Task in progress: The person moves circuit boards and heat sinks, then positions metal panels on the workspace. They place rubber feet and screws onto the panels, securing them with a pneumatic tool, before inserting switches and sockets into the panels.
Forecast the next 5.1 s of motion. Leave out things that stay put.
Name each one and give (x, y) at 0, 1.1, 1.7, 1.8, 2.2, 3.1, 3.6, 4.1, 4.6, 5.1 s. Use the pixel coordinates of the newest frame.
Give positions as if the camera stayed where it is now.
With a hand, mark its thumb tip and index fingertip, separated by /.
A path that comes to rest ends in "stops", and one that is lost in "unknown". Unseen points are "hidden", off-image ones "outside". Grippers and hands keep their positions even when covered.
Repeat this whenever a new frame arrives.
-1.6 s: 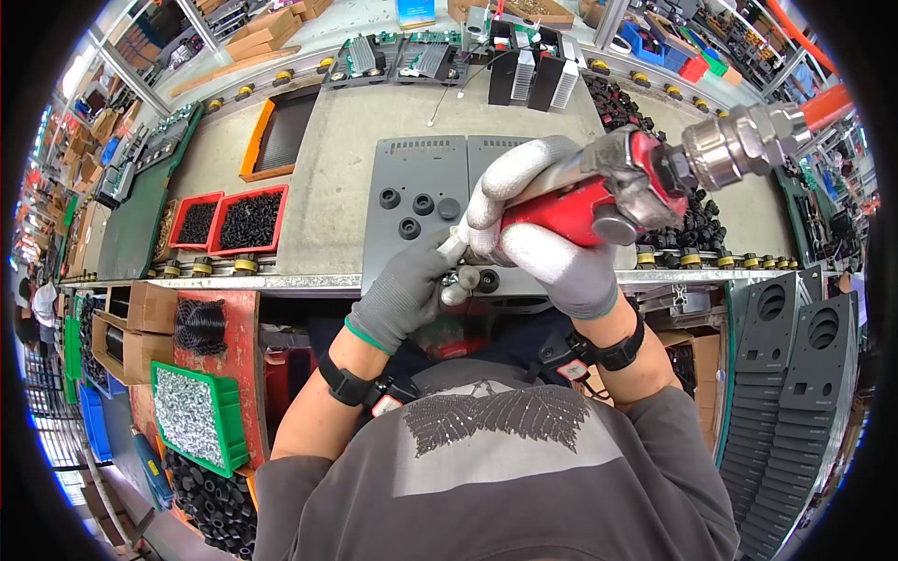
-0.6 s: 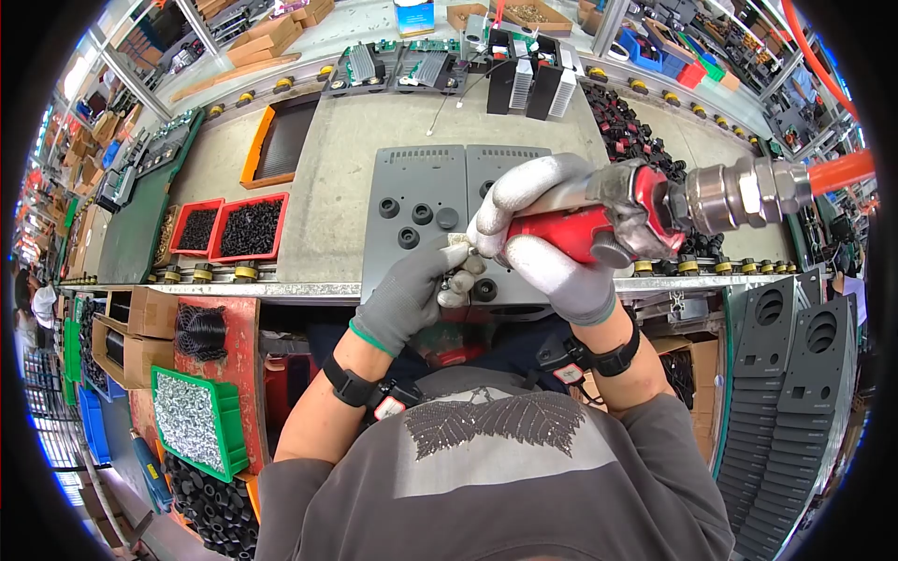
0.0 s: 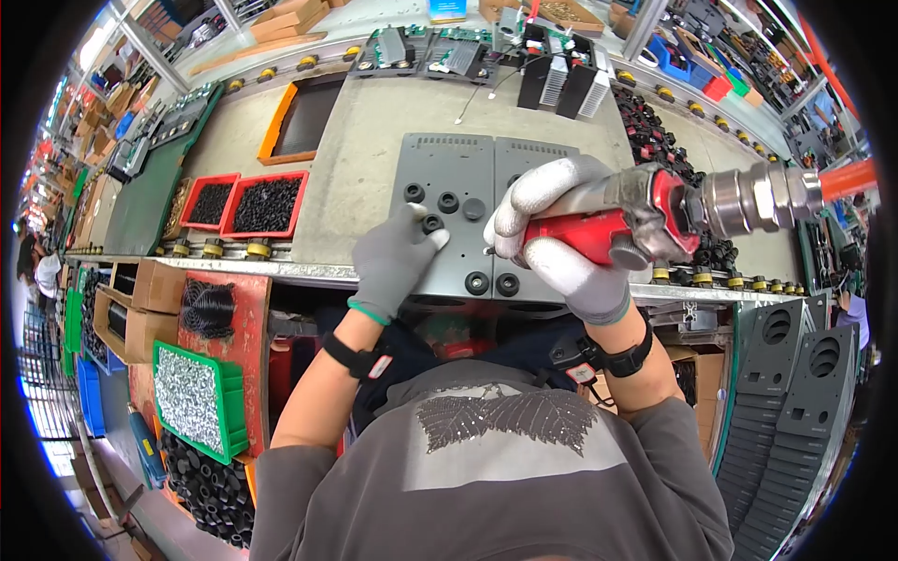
red pneumatic screwdriver: (603, 231) (371, 215) (353, 189) (397, 132) (610, 182) (732, 200) (711, 203) (724, 150) (651, 96) (605, 88)
round black rubber foot: (432, 224) (370, 281) hidden hidden hidden (397, 278) stops
round black rubber foot: (514, 182) (514, 182) (514, 182) (514, 182) (514, 182) (514, 182) (514, 182) (519, 185) (569, 161) hidden
left hand: (436, 234)/(414, 217) (402, 302)/(384, 276) (377, 276)/(380, 266) (366, 246)/(385, 250) (482, 235)/(489, 223) (560, 190)/(572, 210) (569, 205)/(573, 206) (533, 185)/(506, 167) (576, 165)/(570, 150) (581, 166)/(565, 157)
right hand: (520, 252)/(527, 214) (343, 253)/(327, 231) (331, 245)/(331, 210) (341, 205)/(338, 164) (571, 220)/(576, 160) (685, 197)/(691, 152) (653, 196)/(667, 157) (672, 144)/(685, 115) (618, 94)/(624, 73) (587, 87)/(591, 83)

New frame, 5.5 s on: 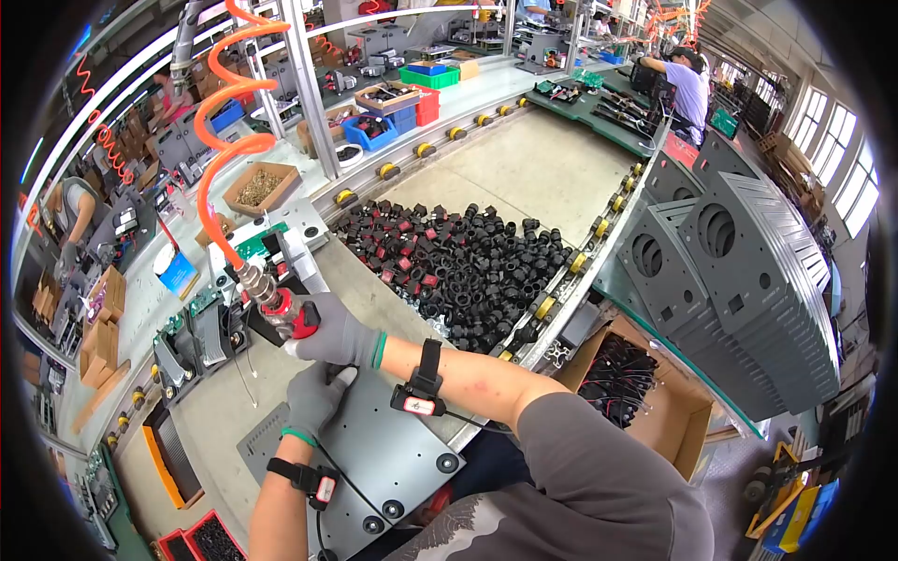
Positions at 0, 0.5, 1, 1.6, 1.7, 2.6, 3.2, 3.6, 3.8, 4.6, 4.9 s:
red pneumatic screwdriver: (292, 316) (285, 332) (259, 452) (261, 471) (255, 467) (262, 454) (246, 370) (240, 364) (240, 362) (216, 408) (219, 486)
round black rubber foot: (319, 482) (319, 482) hidden hidden hidden (314, 484) (288, 410) (299, 400) (292, 405) (301, 405) (301, 405)
left hand: (351, 372)/(334, 366) (297, 396)/(305, 379) (287, 447)/(301, 445) (263, 449)/(288, 439) (265, 449)/(290, 439) (314, 486)/(301, 478) (294, 416)/(287, 404) (305, 415)/(292, 403) (303, 415)/(296, 401) (283, 417)/(280, 397) (263, 453)/(274, 449)
right hand: (288, 346)/(287, 329) (261, 387)/(245, 356) (248, 496)/(223, 477) (246, 497)/(204, 463) (244, 495)/(202, 462) (247, 484)/(216, 463) (237, 406)/(220, 387) (231, 398)/(221, 381) (235, 396)/(226, 373) (203, 417)/(182, 382) (210, 499)/(176, 448)

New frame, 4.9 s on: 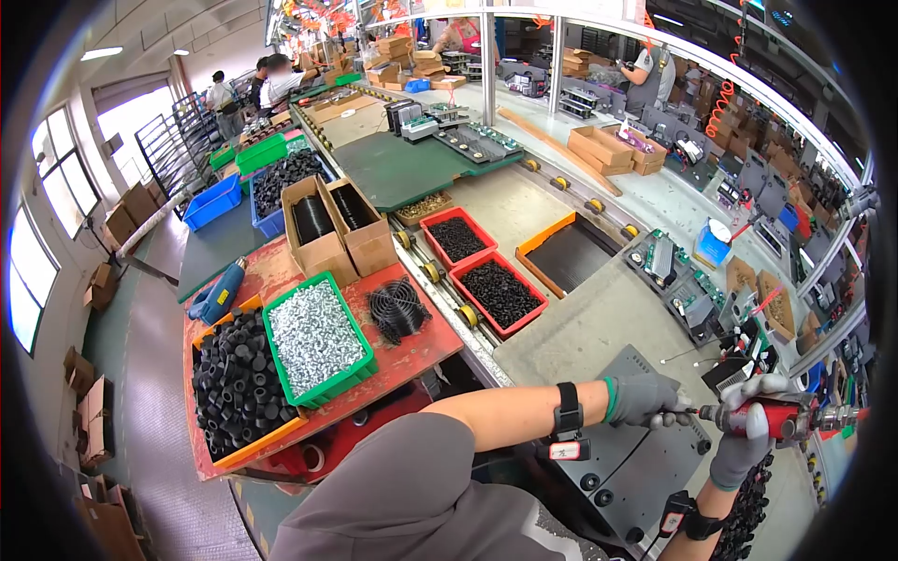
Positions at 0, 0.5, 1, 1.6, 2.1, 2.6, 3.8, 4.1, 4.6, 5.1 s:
red pneumatic screwdriver: (762, 419) (765, 432) (768, 429) (776, 437) (768, 403) (735, 361) (762, 377) (756, 391) (745, 396) (745, 393)
round black rubber foot: (615, 418) (615, 418) (615, 418) (615, 418) (617, 417) (663, 393) hidden hidden hidden hidden
left hand: (686, 403)/(686, 410) (697, 395)/(684, 414) (696, 386)/(685, 407) (657, 382)/(652, 379) (617, 424)/(629, 404) (659, 399)/(661, 383) (664, 369)/(666, 377) (659, 372)/(660, 386) stops
right hand: (756, 412)/(770, 377) (763, 422)/(778, 388) (752, 422)/(769, 389) (757, 429)/(768, 400) (740, 395)/(756, 376) (714, 353)/(720, 342) (735, 368)/(746, 350) (723, 380)/(739, 361) (709, 384)/(727, 364) (707, 380)/(727, 361)

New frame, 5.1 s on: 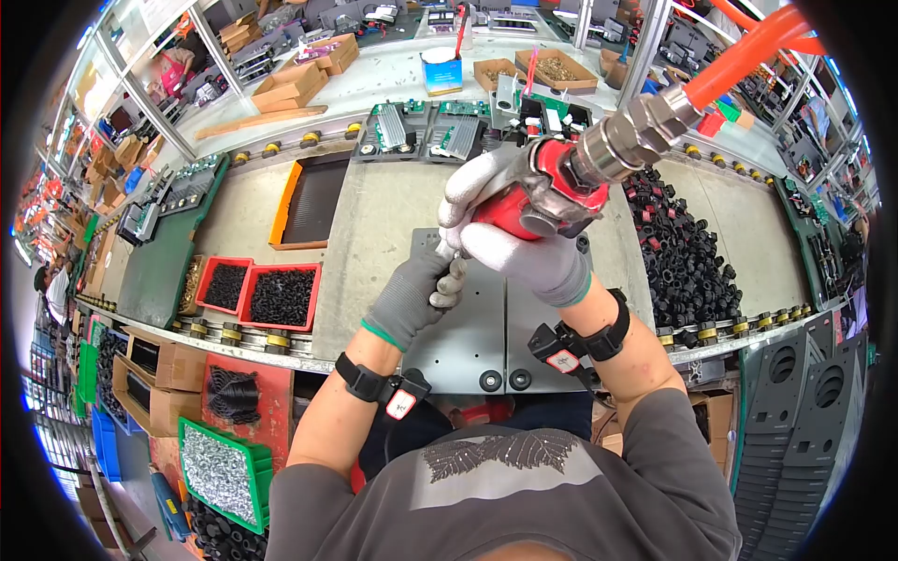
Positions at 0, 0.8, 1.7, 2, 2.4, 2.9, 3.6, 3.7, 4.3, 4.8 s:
red pneumatic screwdriver: (530, 203) (514, 206) (444, 161) (418, 163) (402, 170) (535, 168) (621, 306) (618, 306) (619, 299) (623, 297)
round black rubber foot: (413, 377) (413, 377) (413, 377) (413, 377) (413, 377) (413, 377) (413, 377) (413, 377) (413, 377) (434, 383)
round black rubber foot: hidden hidden (419, 240) (421, 241) (418, 244) (421, 242) (421, 242) (421, 242) (421, 242) (435, 227)
left hand: (450, 248)/(451, 255) (443, 243)/(447, 259) (425, 253)/(417, 236) (430, 252)/(414, 230) (428, 250)/(416, 240) (351, 248)/(373, 234) (201, 434)/(189, 416) (179, 448)/(164, 431) (391, 363)/(384, 334) (445, 335)/(444, 327)
right hand: (459, 235)/(459, 196) (444, 242)/(439, 205) (406, 190)/(405, 164) (386, 184)/(387, 169) (379, 193)/(380, 180) (518, 161)/(510, 152) (606, 288)/(602, 295) (606, 289)/(603, 294) (606, 292)/(605, 295) (609, 298)/(611, 300)

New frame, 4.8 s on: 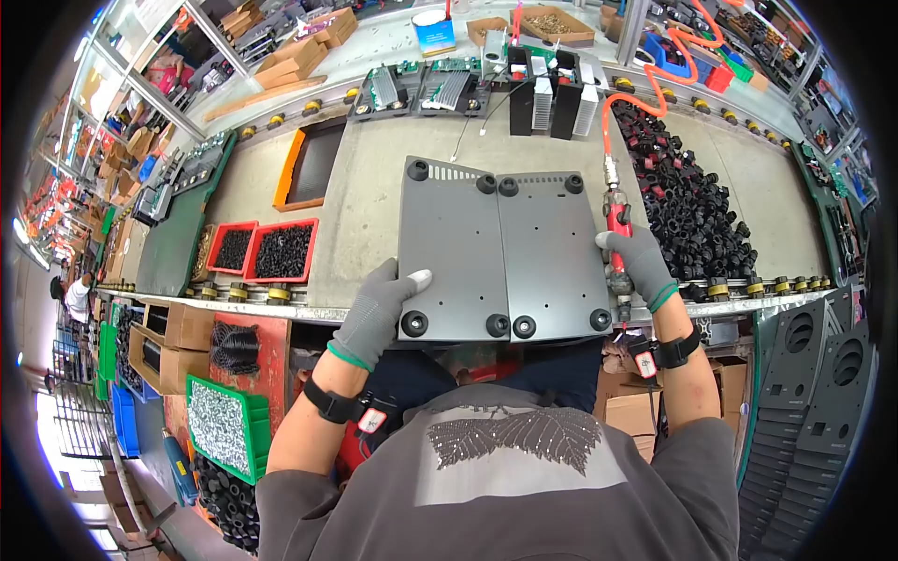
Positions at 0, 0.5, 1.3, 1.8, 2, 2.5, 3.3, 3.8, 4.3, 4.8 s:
red pneumatic screwdriver: (617, 238) (618, 249) (618, 245) (619, 243) (619, 245) (619, 245) hidden hidden (653, 352) (640, 368)
gray L-shaped metal panel: (452, 252) (432, 184) (345, 208) (411, 228) stops
gray L-shaped metal panel: (551, 255) (551, 255) (551, 255) (551, 255) (551, 255) (550, 256) (588, 258) (573, 238) (572, 242) (528, 215)
round black rubber foot: (487, 184) (497, 156) hidden hidden hidden hidden hidden hidden hidden hidden
round black rubber foot: (417, 170) (454, 85) hidden hidden hidden hidden hidden hidden hidden hidden
left hand: (419, 269)/(423, 265) (387, 183)/(385, 166) (356, 164)/(342, 161) (497, 267)/(504, 235) (521, 345)/(515, 314) (520, 359)/(496, 330) (640, 351)/(651, 326) (629, 329)/(633, 310) (575, 328)/(588, 312) (553, 282)/(555, 270)
right hand: (601, 239)/(606, 242) (602, 240)/(606, 243) (604, 241)/(609, 242) (603, 239)/(607, 246) (601, 239)/(607, 246) (601, 238)/(607, 247) (643, 245)/(650, 230) (640, 267)/(629, 245) (682, 384)/(675, 352) (648, 404)/(644, 368)

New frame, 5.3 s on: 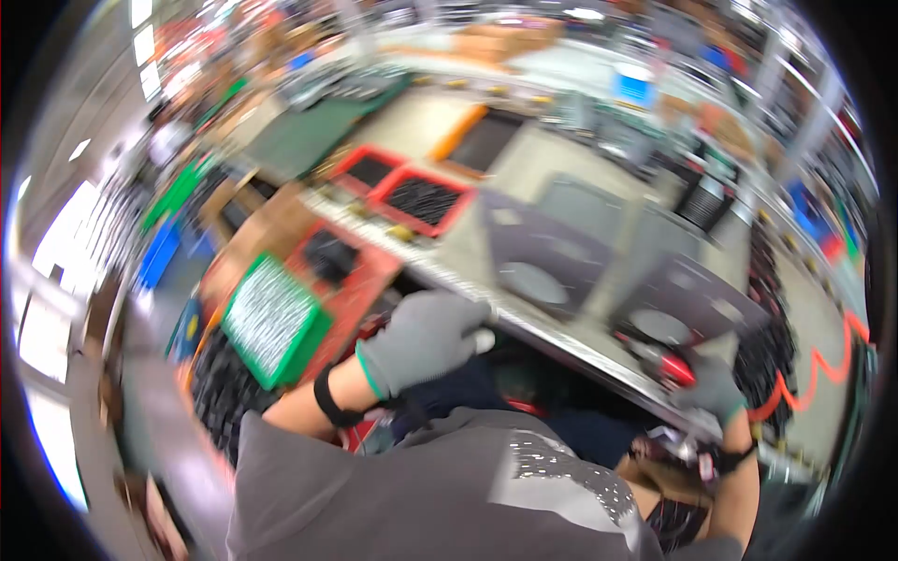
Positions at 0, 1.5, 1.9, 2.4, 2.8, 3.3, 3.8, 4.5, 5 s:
red pneumatic screwdriver: (671, 369) (665, 367) (660, 374) (632, 440) (634, 446) (649, 448) (662, 443) (666, 444) (617, 414)
left hand: (484, 339)/(484, 317) (260, 308)/(258, 297) (297, 273)/(300, 252) (612, 341)/(613, 351) (633, 340)/(633, 348) (666, 355)/(665, 342) (678, 347)/(679, 334) (671, 361)/(679, 347) (575, 311)/(570, 295)
right hand: (672, 396)/(678, 358) (675, 398)/(678, 368) (666, 410)/(676, 382) (615, 471)/(628, 453) (614, 475)/(628, 460) (629, 473)/(632, 463) (642, 461)/(642, 458) (644, 463)/(649, 459) (601, 448)/(609, 431)

